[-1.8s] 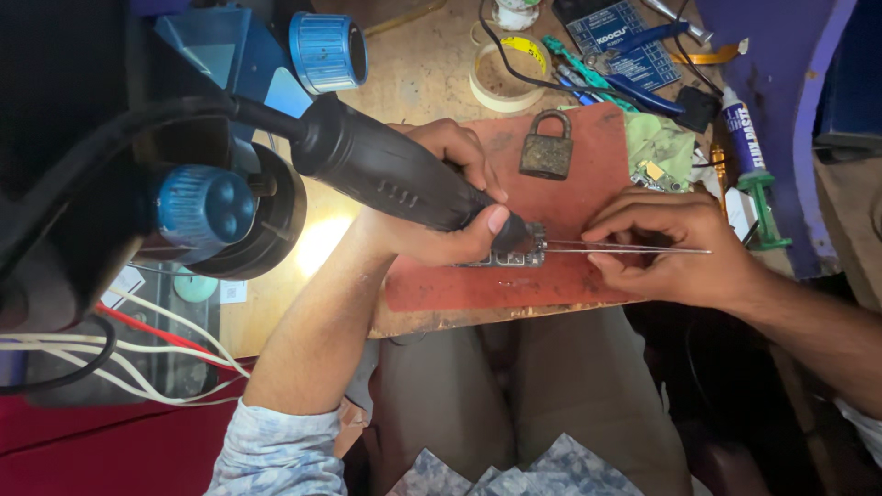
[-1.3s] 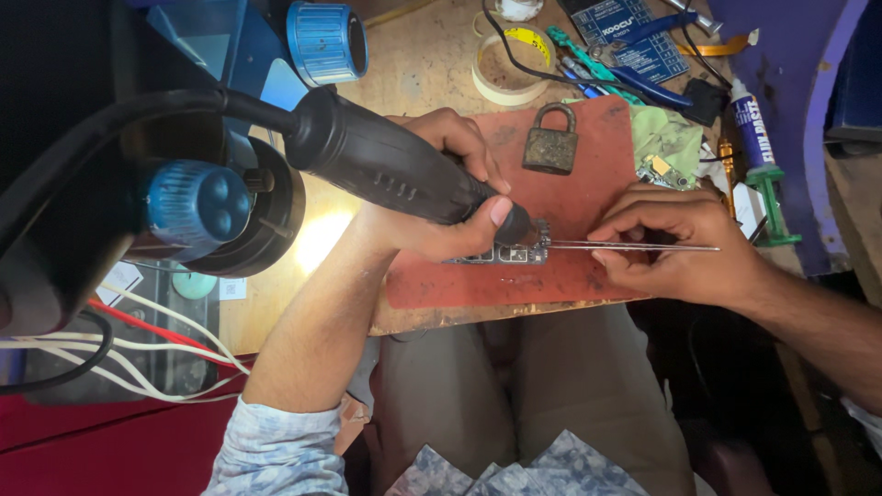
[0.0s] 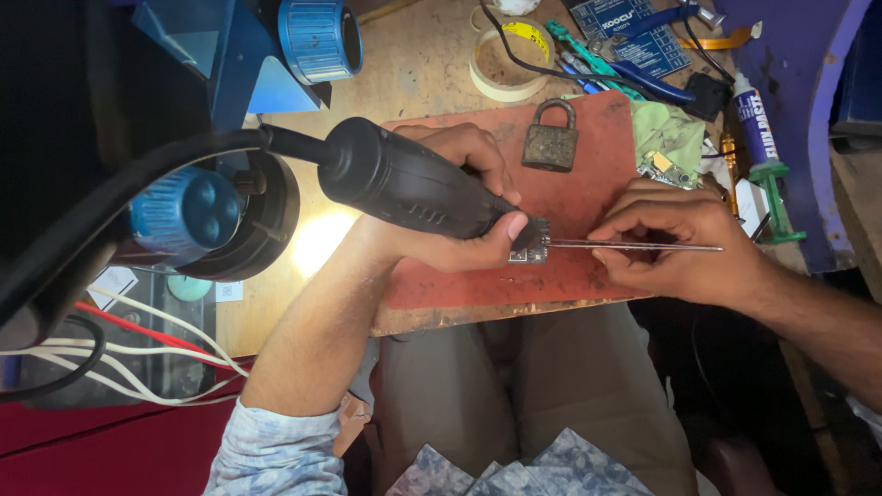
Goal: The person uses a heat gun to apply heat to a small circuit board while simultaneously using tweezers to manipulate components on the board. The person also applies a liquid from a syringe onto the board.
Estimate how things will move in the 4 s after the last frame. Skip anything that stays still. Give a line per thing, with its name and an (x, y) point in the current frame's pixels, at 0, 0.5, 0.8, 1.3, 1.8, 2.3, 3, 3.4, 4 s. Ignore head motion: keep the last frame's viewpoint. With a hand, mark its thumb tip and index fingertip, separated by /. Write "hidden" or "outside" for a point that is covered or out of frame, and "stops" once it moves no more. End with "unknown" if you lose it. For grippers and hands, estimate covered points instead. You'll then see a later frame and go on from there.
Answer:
black heat gun: (419, 186) (411, 186) (412, 189) (415, 194) (417, 198) stops
left hand: (522, 222)/(490, 189) (520, 219)/(486, 187) (519, 224)/(487, 189) (526, 232)/(492, 193) stops

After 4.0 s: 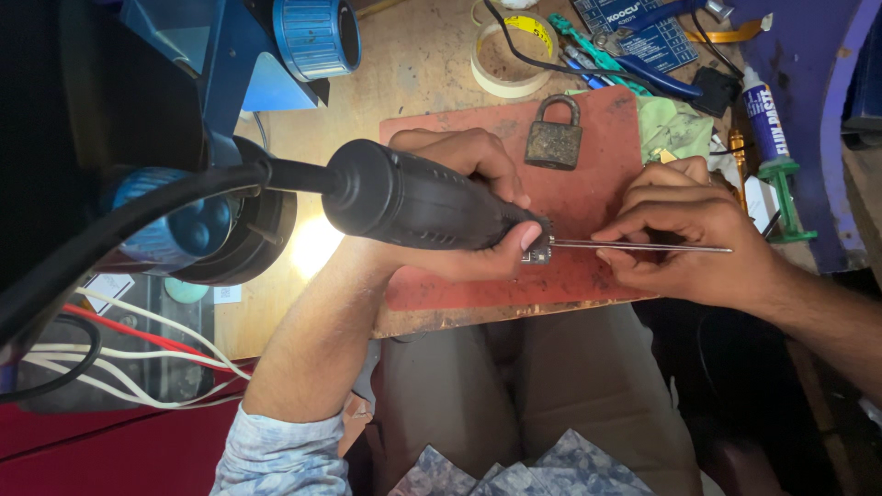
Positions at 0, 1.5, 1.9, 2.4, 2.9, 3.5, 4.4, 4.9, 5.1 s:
black heat gun: (422, 203) (396, 192) (397, 195) (402, 200) (402, 202) stops
metal tweezers: (642, 247) (699, 195) (653, 246) (646, 246) stops
left hand: (532, 235)/(500, 198) (521, 220)/(482, 185) (524, 222)/(487, 188) (529, 226)/(492, 191) (528, 228)/(491, 192) stops
right hand: (611, 266)/(599, 240) (659, 203)/(657, 201) (614, 261)/(614, 238) (607, 259)/(607, 240) stops

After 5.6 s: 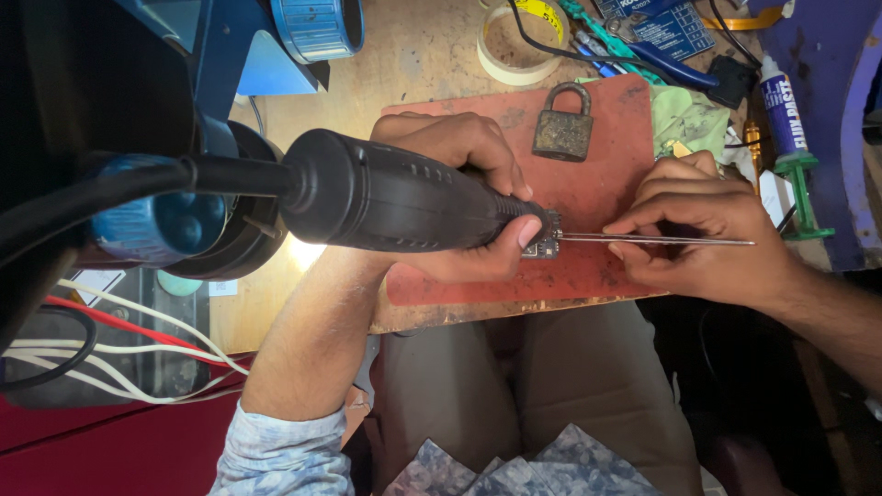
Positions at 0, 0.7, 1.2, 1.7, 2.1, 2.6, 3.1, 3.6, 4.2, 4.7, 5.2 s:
left hand: (535, 226)/(497, 188) (535, 226)/(497, 187) (539, 239)/(504, 201) (540, 242)/(507, 204) (538, 238)/(504, 197) stops

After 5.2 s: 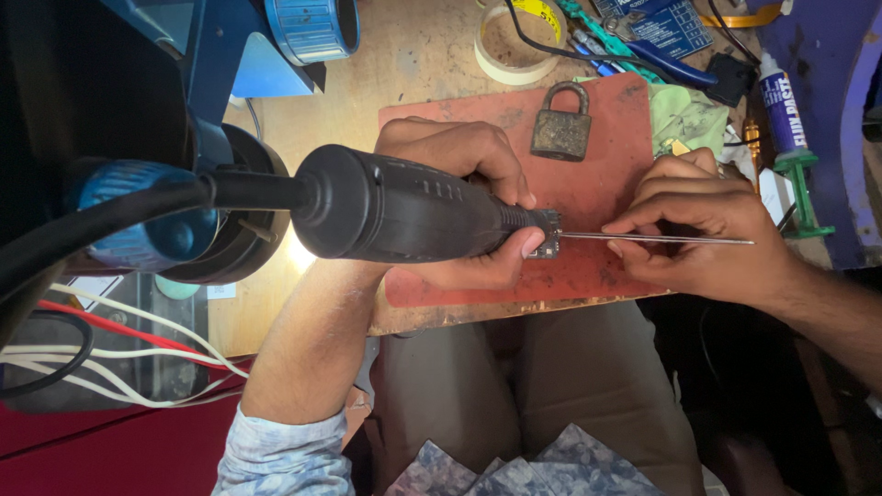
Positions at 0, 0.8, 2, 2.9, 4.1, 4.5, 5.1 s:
metal tweezers: (656, 238) (658, 241) (655, 240) (657, 242) (666, 232) (669, 231) (751, 144)
tiny electronic component: hidden hidden hidden hidden (560, 235) (561, 235) (642, 139)
right hand: (615, 257)/(612, 233) (616, 254)/(619, 237) (613, 256)/(611, 237) (616, 255)/(616, 237) (632, 254)/(624, 233) (629, 252)/(623, 232) (726, 152)/(719, 161)

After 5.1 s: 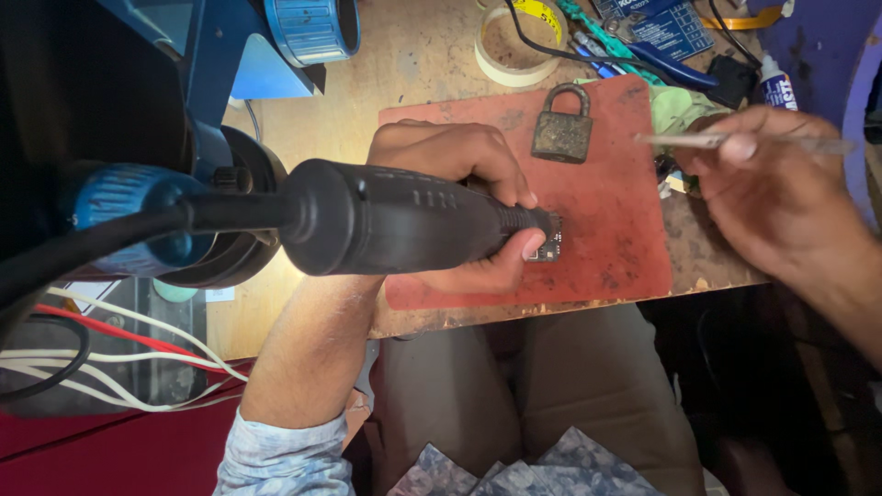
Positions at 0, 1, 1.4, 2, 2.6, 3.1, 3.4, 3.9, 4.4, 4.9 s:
black heat gun: (400, 220) (401, 230) (403, 233) (408, 232) (372, 235) (368, 249) (358, 246) (378, 242) (387, 249) (387, 256)
metal tweezers: (747, 142) (765, 114) (763, 116) (757, 116) (744, 187) (711, 232) (704, 233) (687, 233) stops
tiny electronic component: (639, 138) (676, 89) (670, 92) (667, 94) (608, 185) (584, 234) (581, 238) (573, 235) stops
left hand: (533, 242)/(499, 202) (541, 203)/(480, 156) (543, 207)/(478, 156) (545, 210)/(484, 159) (517, 195)/(449, 148) (536, 211)/(468, 175) (536, 221)/(472, 179) (524, 219)/(471, 182) (528, 236)/(475, 203) (532, 245)/(480, 207)
right hand: (723, 150)/(716, 160) (773, 122)/(772, 161) (769, 122)/(769, 165) (764, 127)/(769, 174) (686, 190)/(694, 179) (659, 243)/(658, 222) (652, 248)/(652, 227) (645, 247)/(644, 230) (643, 248)/(639, 231) (642, 251)/(635, 232)

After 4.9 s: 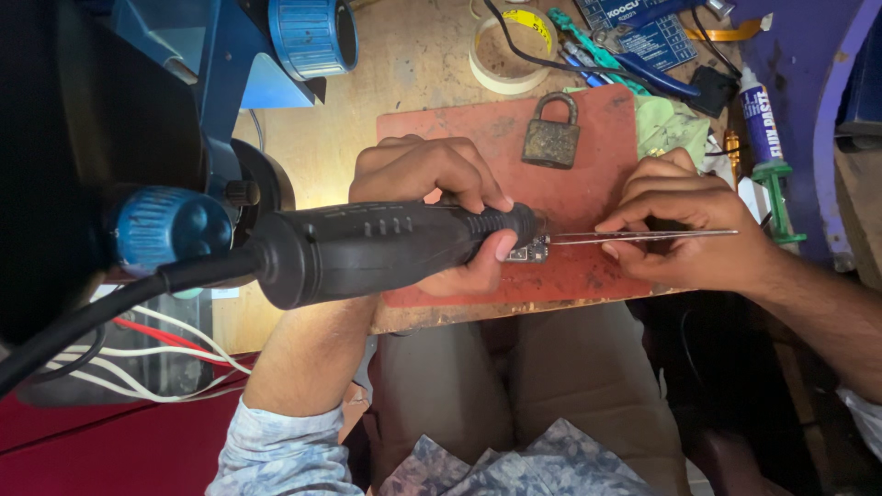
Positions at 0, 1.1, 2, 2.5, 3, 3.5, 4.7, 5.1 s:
black heat gun: (386, 248) (392, 260) (398, 269) (400, 273) (407, 280) (404, 271) (402, 261) (394, 264)
metal tweezers: (644, 236) (647, 236) (648, 238) (649, 238) (649, 240) (649, 242) (648, 242) (664, 239)
left hand: (510, 239)/(465, 205) (516, 254)/(472, 217) (517, 265)/(479, 223) (519, 268)/(481, 228) (515, 272)/(495, 230) (521, 265)/(486, 223) (532, 220)/(482, 185) (526, 223)/(474, 186)
right hand: (612, 251)/(604, 233) (613, 254)/(608, 235) (614, 253)/(610, 238) (614, 253)/(611, 238) (615, 254)/(609, 240) (615, 252)/(610, 239) (613, 254)/(610, 242) (624, 246)/(624, 228)

